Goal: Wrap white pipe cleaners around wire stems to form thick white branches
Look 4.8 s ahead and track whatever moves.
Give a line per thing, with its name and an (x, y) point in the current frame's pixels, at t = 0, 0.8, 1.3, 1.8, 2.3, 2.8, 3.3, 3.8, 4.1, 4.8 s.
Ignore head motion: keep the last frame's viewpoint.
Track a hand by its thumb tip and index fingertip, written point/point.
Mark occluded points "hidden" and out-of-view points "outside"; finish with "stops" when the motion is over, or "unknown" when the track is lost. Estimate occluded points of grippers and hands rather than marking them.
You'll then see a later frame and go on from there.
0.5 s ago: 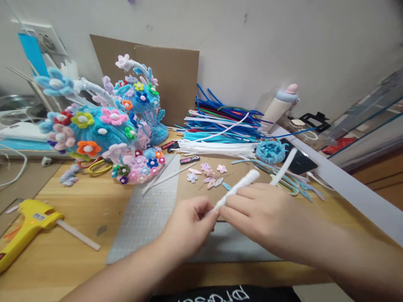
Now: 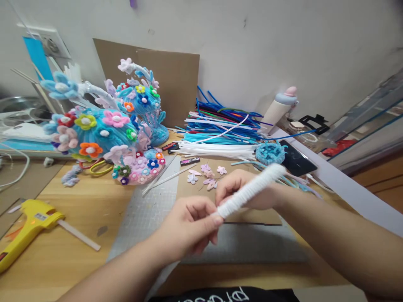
white pipe-cleaner-wrapped stem: (225, 210) (211, 197) (233, 226) (208, 192) (236, 235) (210, 192) (204, 192) (200, 189) (201, 185) (205, 194)
small blue pipe cleaner leaf: hidden hidden hidden hidden hidden (258, 188) (258, 188) (258, 188) (262, 190) (241, 197)
left hand: (228, 217)/(217, 226) (214, 202)/(209, 205) (234, 233)/(223, 232) (212, 199)/(208, 202) (233, 246)/(229, 250) (211, 199)/(209, 200) (210, 196)/(207, 198) (206, 191)/(204, 195) (206, 189)/(203, 194) (212, 196)/(205, 198)
right hand: (221, 210)/(222, 211) (227, 211)/(224, 215) (226, 216)/(227, 223) (225, 204)/(219, 210) (225, 218)/(231, 222) (219, 206)/(216, 220) (221, 216)/(219, 225) (262, 193)/(262, 205) (258, 181)/(266, 185) (243, 198)/(243, 197)

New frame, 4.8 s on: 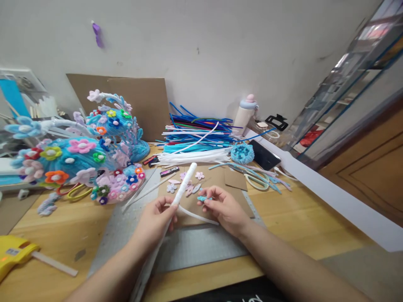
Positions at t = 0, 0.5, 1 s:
small blue pipe cleaner leaf: (203, 199) (214, 189) (214, 193)
right hand: (204, 199)/(209, 198) (216, 189)/(215, 178) (216, 190)/(216, 183)

